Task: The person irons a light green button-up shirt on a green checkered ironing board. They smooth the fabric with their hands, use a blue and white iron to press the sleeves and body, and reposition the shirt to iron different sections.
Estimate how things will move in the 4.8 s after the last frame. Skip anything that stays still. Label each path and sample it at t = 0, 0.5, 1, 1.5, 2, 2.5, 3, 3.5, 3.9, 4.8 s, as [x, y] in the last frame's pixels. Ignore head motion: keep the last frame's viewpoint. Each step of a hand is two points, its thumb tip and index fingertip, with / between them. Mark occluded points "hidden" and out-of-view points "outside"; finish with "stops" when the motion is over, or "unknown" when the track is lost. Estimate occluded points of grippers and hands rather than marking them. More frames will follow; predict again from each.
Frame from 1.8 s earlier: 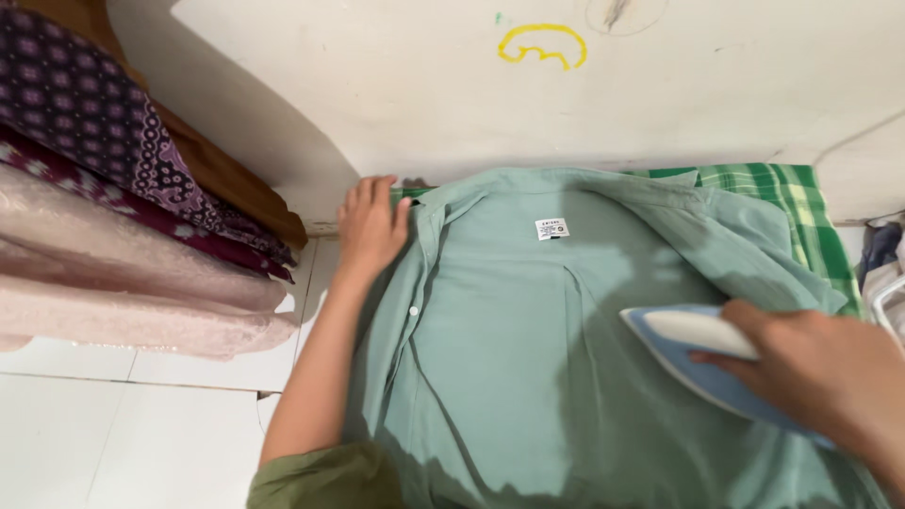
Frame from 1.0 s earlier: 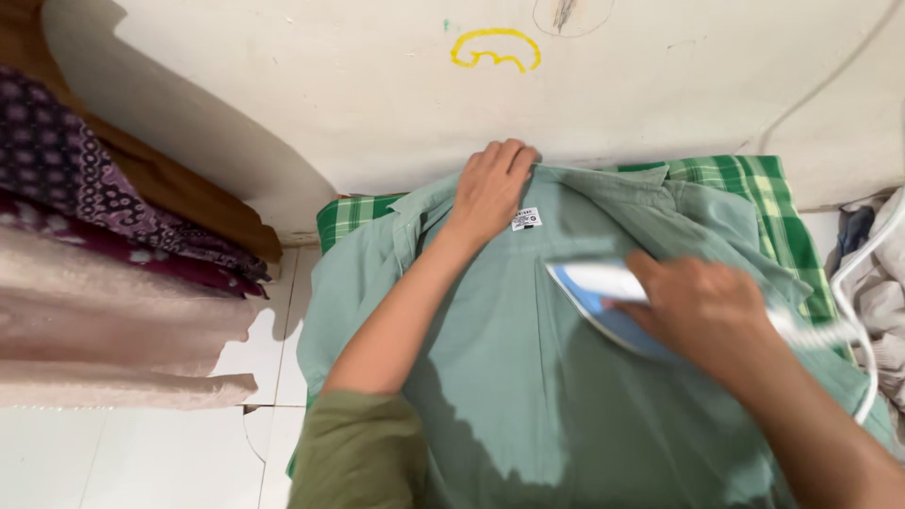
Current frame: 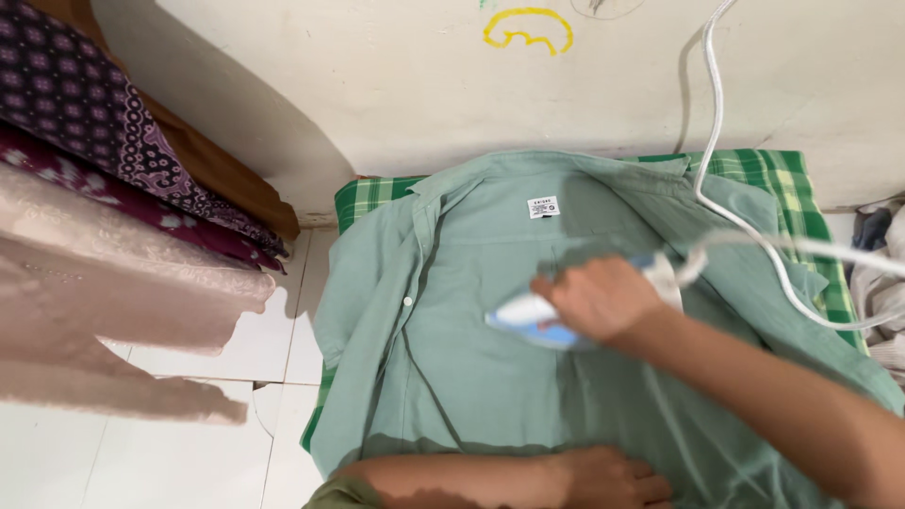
blue and white iron: [587, 308] [610, 354] [586, 234] [601, 328] [562, 331] [519, 260] [489, 285] [479, 307] [481, 315] [469, 323]
light green button-up shirt: [573, 328] [573, 328] [573, 328] [573, 328] [573, 328] [569, 322] [564, 318] [556, 326] [553, 328] [557, 318]
left hand: outside/[651, 499] [646, 507]/[654, 496] [647, 504]/[662, 494] outside/[649, 499] [470, 438]/[438, 420] [344, 369]/[336, 360] [360, 372]/[355, 369] [350, 376]/[346, 372] [347, 382]/[342, 380] [341, 393]/[332, 388]
right hand: [546, 320]/[549, 293] [569, 379]/[569, 348] [545, 245]/[557, 212] [561, 342]/[562, 310] [523, 351]/[520, 317] [480, 272]/[485, 242] [448, 292]/[465, 265] [431, 305]/[451, 283] [429, 313]/[446, 288] [428, 346]/[446, 318]

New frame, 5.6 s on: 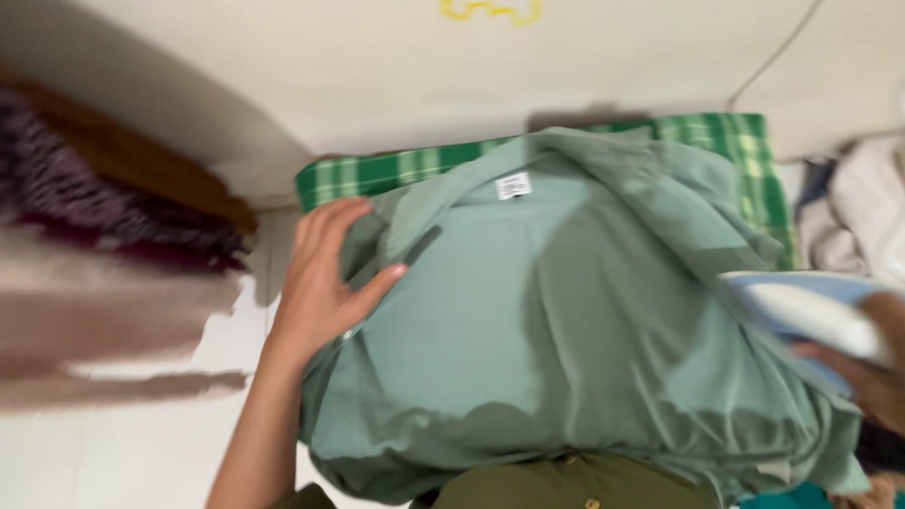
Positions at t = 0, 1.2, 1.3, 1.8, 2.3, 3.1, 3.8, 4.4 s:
blue and white iron: [827, 328] [675, 357] [697, 372] [764, 433] [753, 410] [784, 414] stops
light green button-up shirt: [552, 311] [564, 325] [564, 325] [564, 325] [565, 318] [616, 304] [602, 307] [633, 298]
left hand: [398, 273]/[365, 210] [571, 260]/[581, 243] [605, 254]/[619, 220] [628, 254]/[640, 222] [677, 263]/[678, 244] [794, 173]/[759, 159] [741, 206]/[750, 194] [814, 189]/[843, 180]
right hand: [779, 373]/[809, 345] [633, 330]/[662, 314] [657, 337]/[694, 327] [728, 388]/[776, 372] [727, 381]/[752, 347] [749, 373]/[774, 343] stops

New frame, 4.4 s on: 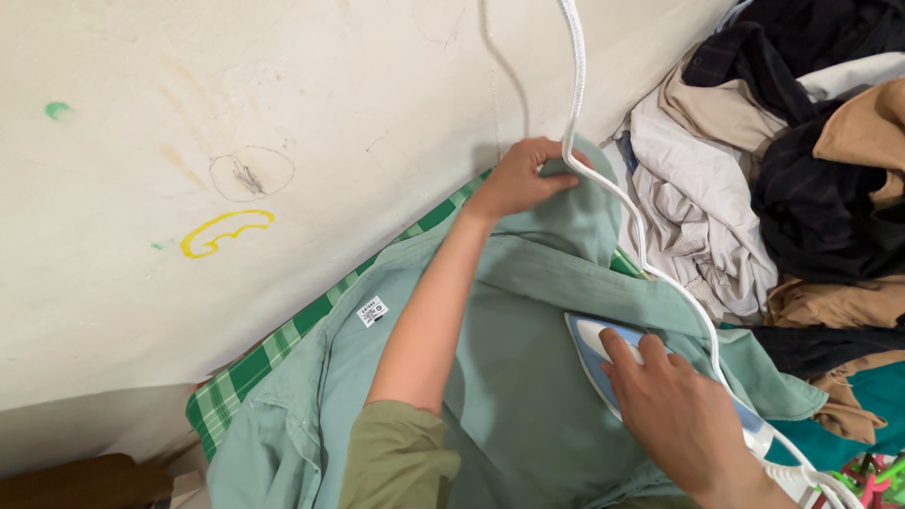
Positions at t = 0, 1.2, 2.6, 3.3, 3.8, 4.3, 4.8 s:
blue and white iron: [651, 382] [625, 351] [560, 312] [534, 311] [497, 278] [490, 284] [474, 278]
left hand: [570, 185]/[581, 168] [500, 286]/[482, 254] [440, 275]/[435, 249] [440, 272]/[437, 245] [398, 340]/[363, 303] [391, 347]/[339, 314] [395, 344]/[339, 311]
right hand: [611, 370]/[612, 336] [593, 330]/[579, 291] [528, 298]/[516, 263] [498, 292]/[490, 261] [458, 249]/[466, 220] [448, 260]/[453, 226] [435, 262]/[441, 235]

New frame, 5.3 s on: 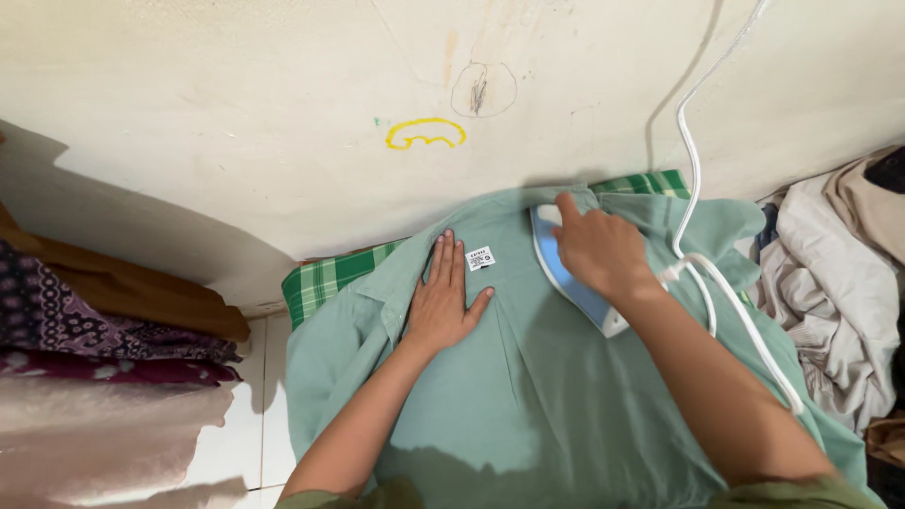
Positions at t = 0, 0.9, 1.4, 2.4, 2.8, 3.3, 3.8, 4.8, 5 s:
blue and white iron: [588, 266] [567, 268] [560, 267] [543, 261] [589, 334] [608, 354] [674, 387] [704, 429] [652, 326]
right hand: [555, 231]/[568, 213] [533, 239]/[547, 219] [522, 235]/[534, 214] [508, 239]/[517, 213] [560, 315]/[569, 287] [579, 335]/[589, 306] [652, 357]/[665, 325] [672, 398]/[690, 367] [627, 296]/[643, 272]

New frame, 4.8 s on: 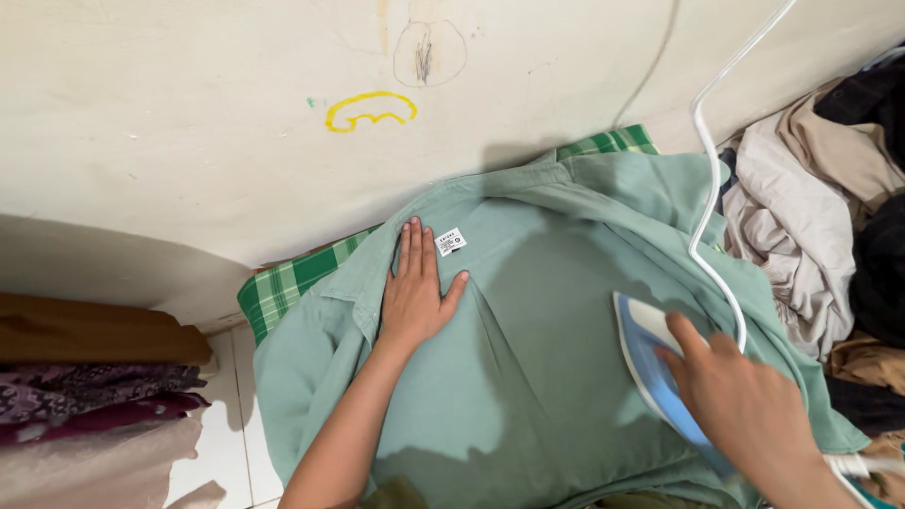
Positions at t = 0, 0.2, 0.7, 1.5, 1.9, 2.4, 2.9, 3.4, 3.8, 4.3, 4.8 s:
blue and white iron: [696, 385] [634, 289] [607, 346] [611, 416] [632, 384] [710, 411] [673, 419] [737, 445] [719, 381] [709, 472] [758, 439]
left hand: [464, 275]/[422, 228] [463, 275]/[422, 229] [463, 271]/[422, 225] [463, 273]/[421, 226] [462, 272]/[422, 225] [420, 252]/[387, 213] [396, 241]/[378, 235] [352, 217]/[335, 208] [383, 234]/[352, 200] [578, 213]/[584, 166] [573, 161]/[587, 146]
right hand: [662, 359]/[676, 324] [606, 262]/[619, 235] [581, 333]/[582, 299] [576, 420]/[568, 371] [606, 368]/[610, 332] [686, 410]/[691, 360] [638, 425]/[634, 372] [711, 441]/[724, 394] [689, 363]/[706, 330] [700, 482]/[690, 419] [735, 427]/[757, 384]

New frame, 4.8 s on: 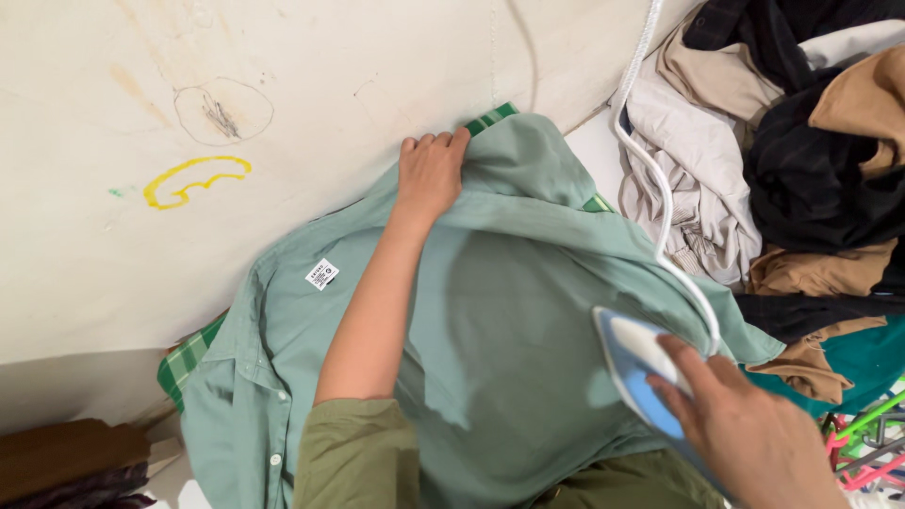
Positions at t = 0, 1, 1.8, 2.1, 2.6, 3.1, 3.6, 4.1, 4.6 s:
blue and white iron: [672, 393] [601, 282] [613, 303] [641, 354] [607, 302] [627, 314] [668, 384] [659, 355] [613, 299]
light green button-up shirt: [455, 328] [449, 327] [449, 327] [449, 327] [449, 327] [456, 328] [474, 333] stops
left hand: [453, 160]/[461, 141] [329, 303]/[295, 276] [331, 298]/[284, 269] [333, 300]/[286, 272] [335, 303]/[287, 273] [352, 285]/[307, 261] [376, 281]/[333, 254] [373, 276]/[330, 250] [374, 276]/[326, 248]
right hand: [650, 387]/[660, 338] [566, 263]/[580, 236] [575, 277]/[587, 249] [609, 339]/[618, 299] [573, 287]/[580, 252] [597, 304]/[605, 269] [647, 375]/[658, 337] [636, 342]/[647, 305] [583, 283]/[596, 255]

